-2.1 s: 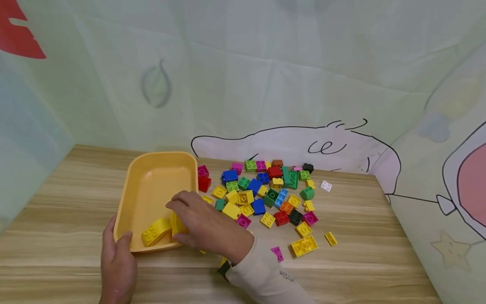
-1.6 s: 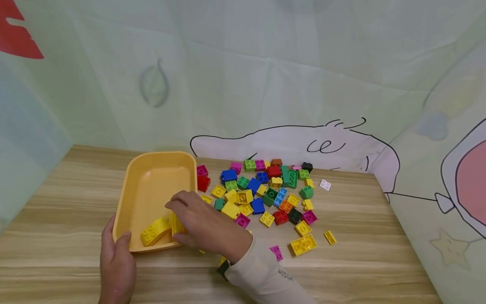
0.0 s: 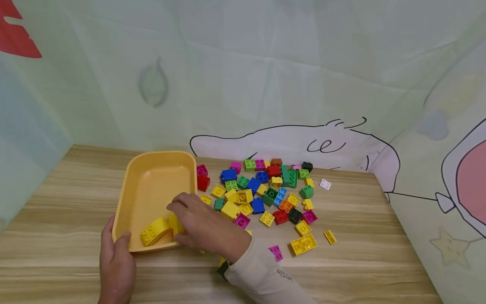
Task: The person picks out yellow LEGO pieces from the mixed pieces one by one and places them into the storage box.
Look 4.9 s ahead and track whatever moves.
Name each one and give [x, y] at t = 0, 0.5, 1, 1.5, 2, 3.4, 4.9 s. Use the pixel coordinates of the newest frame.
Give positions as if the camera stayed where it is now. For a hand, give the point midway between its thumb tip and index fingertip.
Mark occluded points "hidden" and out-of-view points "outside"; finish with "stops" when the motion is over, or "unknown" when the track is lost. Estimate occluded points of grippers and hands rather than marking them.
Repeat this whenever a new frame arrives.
flat yellow square LEGO plate: hidden hidden hidden [255, 256] [255, 256] [256, 250] [253, 238]
right hand: [163, 222] [164, 222] [192, 218] [233, 235] [237, 253] [240, 252] [239, 239]

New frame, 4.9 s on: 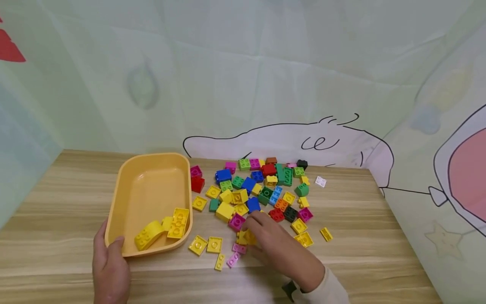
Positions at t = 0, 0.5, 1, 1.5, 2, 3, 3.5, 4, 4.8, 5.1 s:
flat yellow square LEGO plate: [249, 238] [247, 237] [247, 233] [247, 229] [243, 225] [233, 220] [230, 219] [227, 218] [222, 216] [218, 216]
right hand: [235, 239] [233, 239] [232, 236] [232, 231] [229, 229] [218, 222] [216, 222] [213, 222] [209, 220] [206, 220]

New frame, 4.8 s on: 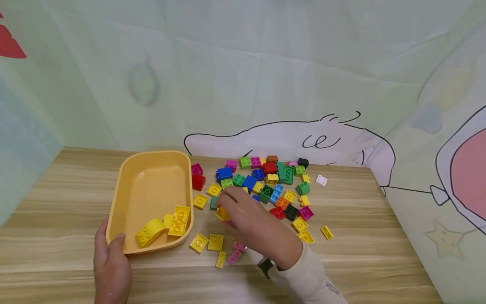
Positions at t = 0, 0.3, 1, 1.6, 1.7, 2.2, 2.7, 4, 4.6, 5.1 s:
flat yellow square LEGO plate: [222, 214] [219, 214] [212, 215] [202, 216] [200, 216] [192, 217] [182, 221] [160, 229] [155, 233] [151, 237]
right hand: [210, 218] [207, 218] [198, 219] [187, 218] [186, 218] [180, 219] [170, 223] [148, 230] unknown

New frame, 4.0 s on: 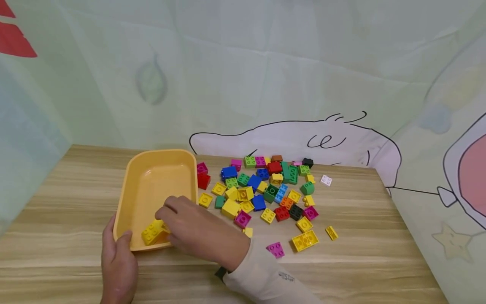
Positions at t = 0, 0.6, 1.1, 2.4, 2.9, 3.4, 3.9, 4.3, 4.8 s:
flat yellow square LEGO plate: [166, 227] [161, 231] [157, 235] [162, 236] stops
long curved yellow LEGO brick: [305, 241] [305, 241] [305, 241] [305, 241] [304, 240] [305, 242] [302, 238] [293, 229] [279, 222]

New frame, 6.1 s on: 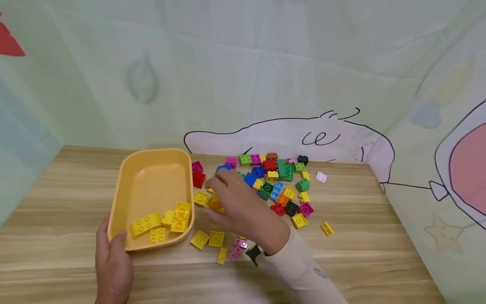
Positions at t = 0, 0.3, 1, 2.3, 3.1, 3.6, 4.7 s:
long curved yellow LEGO brick: [216, 203] [204, 202] [182, 199] [169, 210] [159, 190] stops
right hand: [196, 200] [185, 201] [164, 195] [152, 207] [184, 198] [245, 204] [282, 221]

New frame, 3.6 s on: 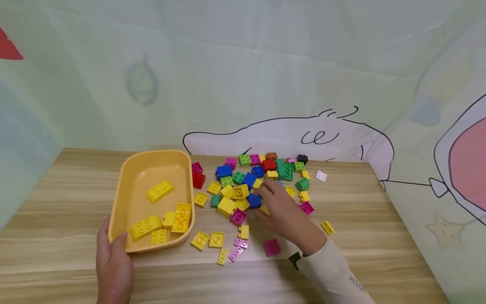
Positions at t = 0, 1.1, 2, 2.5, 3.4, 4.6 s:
small yellow square LEGO brick: hidden [297, 219] [279, 215] [258, 210] [239, 206] [214, 207]
right hand: [245, 204] [282, 221] [265, 218] [245, 214] [227, 209] [202, 211]

